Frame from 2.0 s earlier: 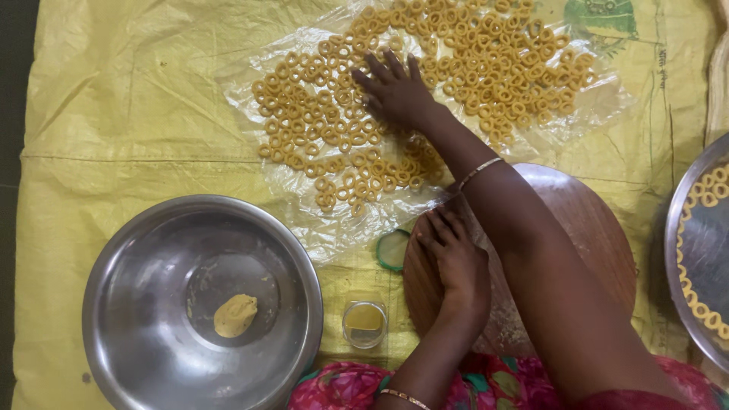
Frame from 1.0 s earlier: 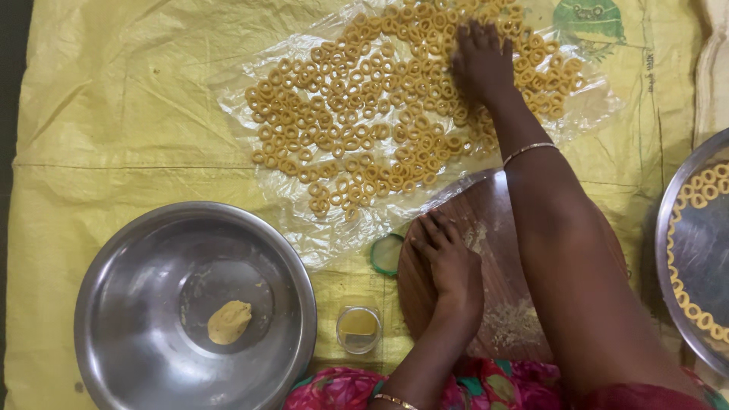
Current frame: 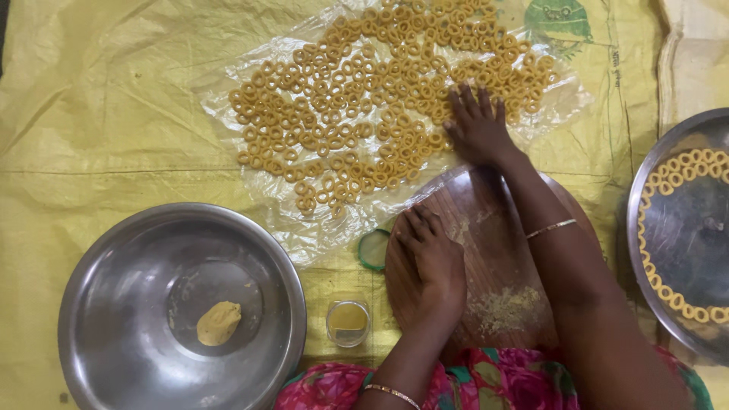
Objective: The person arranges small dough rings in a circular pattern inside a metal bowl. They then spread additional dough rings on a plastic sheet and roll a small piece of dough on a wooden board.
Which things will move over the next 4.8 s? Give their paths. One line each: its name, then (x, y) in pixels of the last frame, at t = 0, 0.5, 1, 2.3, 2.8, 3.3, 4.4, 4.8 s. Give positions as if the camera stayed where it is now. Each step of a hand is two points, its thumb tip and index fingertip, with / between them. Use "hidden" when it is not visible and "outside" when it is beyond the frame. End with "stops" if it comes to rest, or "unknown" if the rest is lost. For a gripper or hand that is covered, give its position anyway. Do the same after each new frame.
left hand: (441, 247)/(430, 233) (445, 244)/(429, 223) (455, 240)/(428, 213) (436, 252)/(424, 236) (435, 254)/(424, 243) (437, 253)/(427, 240) (446, 243)/(434, 209) (457, 244)/(440, 213)
right hand: (451, 119)/(459, 82) (397, 109)/(402, 72) (401, 145)/(400, 110) (466, 57)/(476, 54) (426, 57)/(431, 32) (405, 47)/(413, 37) (332, 84)/(328, 55) (313, 110)/(307, 79)

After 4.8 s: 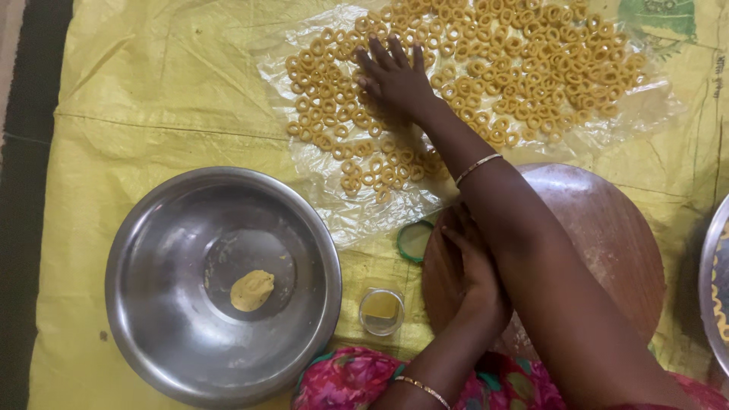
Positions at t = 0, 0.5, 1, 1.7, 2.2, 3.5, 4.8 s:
loose batch of small dough rings: (458, 77) (458, 85) (439, 84) (444, 85) (450, 87) (461, 75) (476, 67)
left hand: (497, 241)/(483, 207) (497, 243)/(482, 209) (475, 247)/(466, 227) (474, 251)/(464, 236) (477, 249)/(465, 227) (487, 242)/(477, 210) (476, 217)/(477, 187)
right hand: (361, 84)/(359, 50) (395, 108)/(397, 69) (500, 80)/(521, 48) (499, 48)/(515, 15) (469, 42)/(479, 12) (402, 60)/(397, 28) (553, 273)/(582, 236)

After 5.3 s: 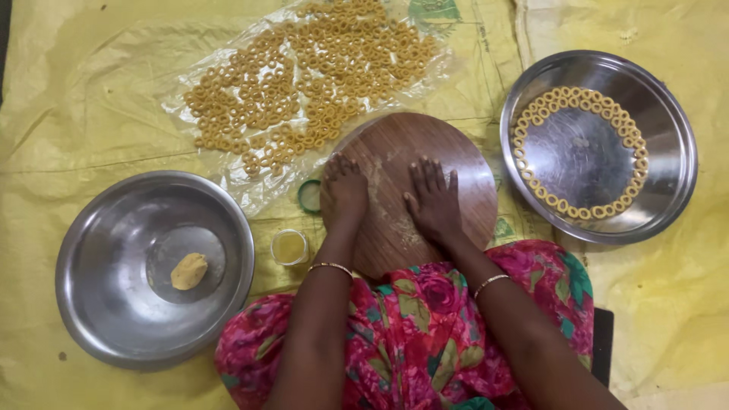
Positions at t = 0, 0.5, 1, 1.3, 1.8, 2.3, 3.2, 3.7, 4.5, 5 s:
large lump of yellow dough: (189, 271) (189, 271) (189, 271) (189, 271) (189, 271) (189, 271) (189, 271) (189, 271) (203, 245) (247, 179)
left hand: (352, 182)/(349, 161) (337, 215)/(333, 209) (307, 276)/(305, 273) (292, 306)/(286, 297) (288, 314)/(286, 305) (293, 295)/(296, 287) (307, 333)/(312, 331) (236, 375)/(241, 370) (212, 254)/(191, 235) (228, 160)/(250, 153)
right hand: (407, 196)/(415, 163) (407, 193)/(417, 159) (407, 190)/(415, 157) (405, 190)/(414, 157) (405, 187)/(414, 154) (405, 193)/(410, 165) (450, 204)/(442, 195) (421, 204)/(415, 199) (411, 226)/(410, 193) (408, 224)/(409, 193)

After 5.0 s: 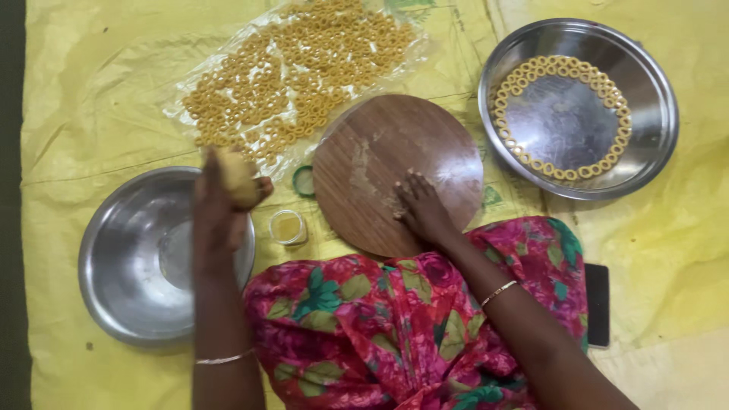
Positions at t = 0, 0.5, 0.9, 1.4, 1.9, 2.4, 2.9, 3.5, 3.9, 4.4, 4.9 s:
large lump of yellow dough: (236, 177) (409, 183) (401, 185) (393, 172) (396, 175) (402, 175) (378, 166) (181, 227) (208, 277) stops
left hand: (214, 159)/(237, 153) (405, 156)/(404, 164) (386, 148)/(405, 169) (410, 162)/(396, 169) (404, 162)/(398, 171) (385, 159)/(396, 165) (369, 153)/(379, 153) (207, 225)/(184, 224) (202, 267)/(174, 270) (354, 173)/(334, 158) (364, 201)/(350, 188)
right hand: (400, 216)/(399, 186) (427, 176)/(421, 149) (409, 192)/(401, 164) (407, 180)/(400, 158) (412, 169)/(408, 162) (423, 167)/(417, 160) (426, 168)/(421, 158) (435, 174)/(433, 172) (423, 172)/(422, 163) (420, 193)/(421, 172) (400, 161)/(410, 132)

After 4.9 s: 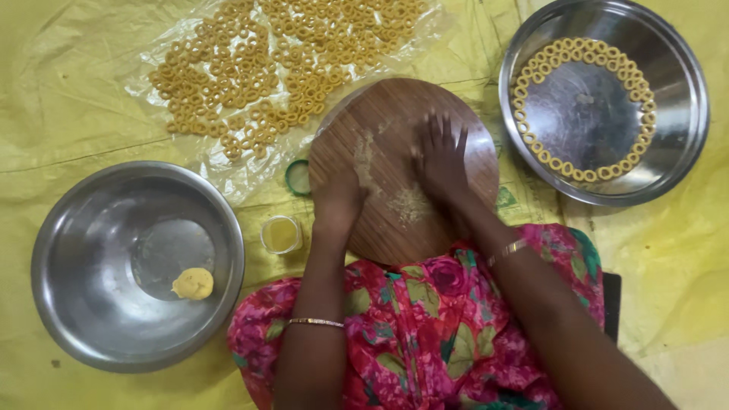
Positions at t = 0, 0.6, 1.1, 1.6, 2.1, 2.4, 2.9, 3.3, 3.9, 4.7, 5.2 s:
left hand: (369, 194)/(353, 179) (378, 216)/(361, 202) (379, 213)/(361, 209) (380, 212)/(361, 207) (379, 211)/(360, 206) (380, 211)/(361, 206) (379, 212)/(360, 204) (378, 212)/(359, 208) (378, 213)/(359, 212) (379, 214)/(363, 202) (381, 220)/(364, 206)
right hand: (411, 148)/(424, 116) (400, 188)/(412, 152) (449, 161)/(453, 155) (455, 154)/(449, 151) (463, 152)/(457, 157) (464, 148)/(459, 153) (463, 144)/(463, 148) (464, 141)/(470, 150) (457, 152)/(452, 147) (408, 205)/(425, 174) (393, 110)/(415, 76)

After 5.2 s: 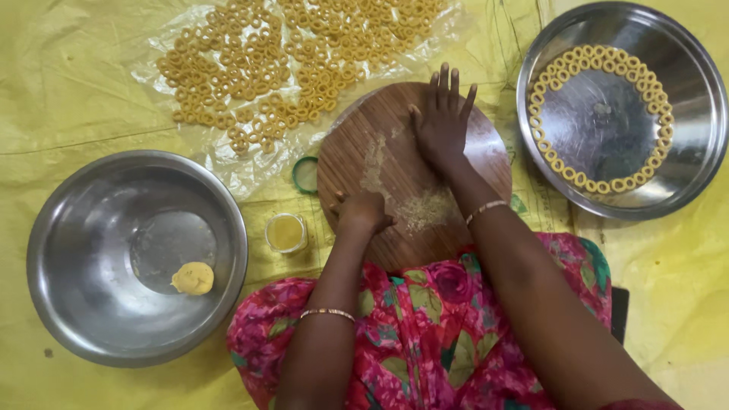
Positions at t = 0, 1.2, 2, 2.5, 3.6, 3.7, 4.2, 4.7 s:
small piece of yellow dough: hidden (438, 176) (419, 161) (428, 182) (420, 169) (432, 173) (432, 176) (432, 180)
right hand: (411, 110)/(436, 75) (402, 192)/(405, 159) (409, 157)/(419, 120) (414, 210)/(417, 171) (426, 183)/(422, 177) (442, 175)/(441, 167) (412, 122)/(424, 86) (416, 210)/(418, 177)

